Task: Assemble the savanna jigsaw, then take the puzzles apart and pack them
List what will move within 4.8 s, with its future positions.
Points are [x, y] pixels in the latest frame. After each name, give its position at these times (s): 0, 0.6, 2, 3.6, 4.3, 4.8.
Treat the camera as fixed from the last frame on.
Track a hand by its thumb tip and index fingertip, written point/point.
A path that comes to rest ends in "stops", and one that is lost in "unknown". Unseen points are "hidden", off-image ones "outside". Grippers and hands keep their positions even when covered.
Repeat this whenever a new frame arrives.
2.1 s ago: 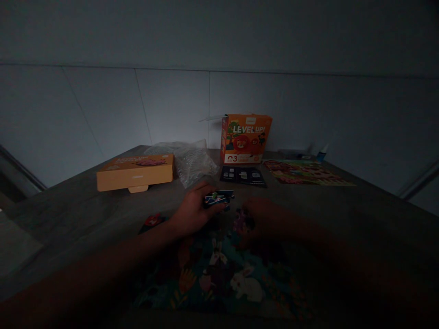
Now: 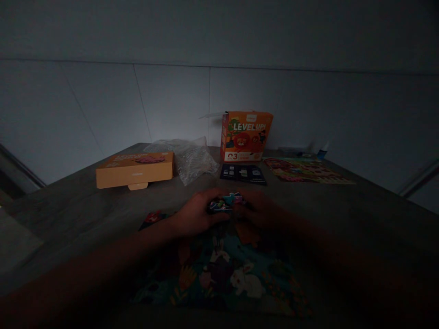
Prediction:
clear plastic bag: [195, 162] [195, 162] [199, 163] [237, 198] [222, 173] [239, 182]
stack of colourful puzzle pieces: [224, 203] [225, 202] [222, 206] [229, 188] [219, 185] [226, 197]
left hand: [229, 216]/[230, 203] [226, 210]/[228, 201] [191, 188]/[193, 180] [219, 191]/[223, 187] [200, 178]/[205, 175] [210, 179]/[223, 186]
right hand: [234, 208]/[236, 209] [239, 188]/[229, 185] [215, 219]/[215, 196] [236, 187]/[232, 186] [245, 177]/[243, 190] [268, 158]/[248, 170]

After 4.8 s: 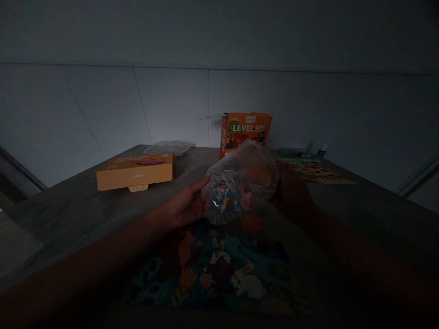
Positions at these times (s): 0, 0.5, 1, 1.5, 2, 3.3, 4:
clear plastic bag: [239, 183] [195, 154] [206, 166] [206, 168] [208, 171] [212, 174] [224, 183]
stack of colourful puzzle pieces: [226, 197] [192, 179] [194, 182] [195, 182] [197, 184] [199, 188] [210, 196]
orange-backed puzzle piece: [251, 223] [251, 223] [251, 223] [249, 215] [249, 216] [241, 209] [238, 218]
left hand: [210, 180]/[223, 187] [186, 170]/[196, 162] [190, 176]/[199, 167] [190, 177]/[199, 167] [190, 178]/[200, 168] [192, 180]/[198, 175] [203, 185]/[215, 182]
right hand: [267, 159]/[248, 170] [242, 210]/[238, 197] [247, 203]/[242, 189] [249, 224]/[242, 206] [247, 229]/[254, 218] [235, 207]/[238, 205] [240, 230]/[240, 220]

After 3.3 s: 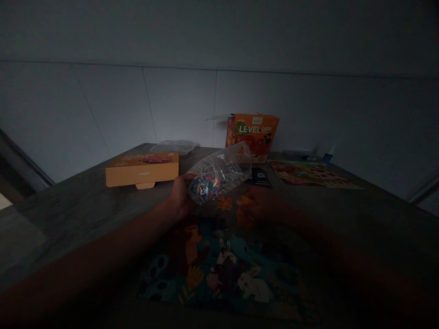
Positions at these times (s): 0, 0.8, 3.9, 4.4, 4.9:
clear plastic bag: [219, 174] [231, 184] [220, 182] stops
stack of colourful puzzle pieces: [206, 187] [217, 196] [206, 189] stops
orange-backed puzzle piece: [247, 210] [245, 219] hidden hidden hidden
left hand: [199, 180]/[205, 174] [210, 185]/[221, 182] [216, 256]/[236, 235] [224, 283]/[240, 249] [223, 282]/[224, 257]
right hand: [241, 208]/[244, 206] [246, 231]/[245, 221] unknown

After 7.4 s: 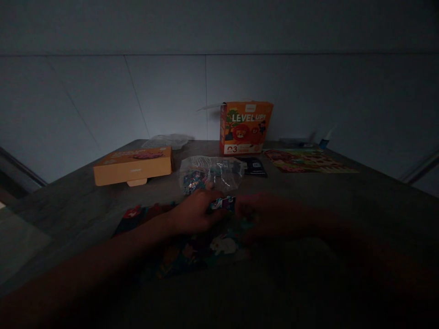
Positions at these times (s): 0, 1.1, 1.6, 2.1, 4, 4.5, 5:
teal jigsaw puzzle with rabbits: [191, 246] [191, 246] [196, 248] [216, 244] [209, 247] [214, 244] [223, 256]
stack of teal puzzle pieces: [222, 205] [218, 194] [220, 198] [221, 202] [220, 205] [207, 181] [219, 202]
left hand: [223, 212]/[224, 212] [215, 202]/[217, 203] [216, 205]/[214, 209] [221, 208]/[219, 212] [224, 209]/[229, 203] [211, 180]/[211, 174] [220, 207]/[229, 201]
right hand: [247, 241]/[241, 223] [223, 230]/[224, 216] [250, 260]/[240, 233] [279, 244]/[264, 225] [227, 210]/[218, 196] [236, 228]/[224, 210] unknown

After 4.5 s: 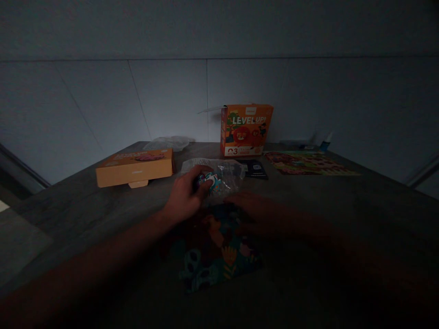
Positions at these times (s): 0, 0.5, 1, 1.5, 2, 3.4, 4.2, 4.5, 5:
teal jigsaw puzzle with rabbits: [214, 247] [223, 259] [233, 273] [230, 271] [230, 271] [228, 250] [227, 259] stops
stack of teal puzzle pieces: [207, 183] [219, 204] [220, 206] [221, 206] [219, 202] [221, 198] [220, 204] stops
left hand: [211, 182]/[212, 176] [220, 209]/[230, 204] [223, 211]/[231, 205] [226, 209]/[232, 208] [225, 204]/[230, 198] [223, 201]/[227, 199] [220, 209]/[228, 204] [217, 209]/[227, 204] [223, 209]/[229, 204]

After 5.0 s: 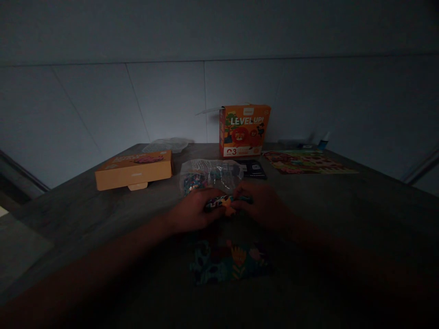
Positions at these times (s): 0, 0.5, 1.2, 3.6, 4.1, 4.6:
clear plastic bag: [211, 175] [211, 175] [211, 175] [249, 192] [246, 190] [240, 190]
left hand: [222, 210]/[228, 204] [224, 208]/[230, 204] [211, 220]/[232, 198] [218, 206]/[225, 191] [219, 206]/[221, 208] [204, 193]/[202, 196]
right hand: [235, 203]/[234, 200] [235, 205]/[229, 197] [230, 221]/[221, 201] unknown

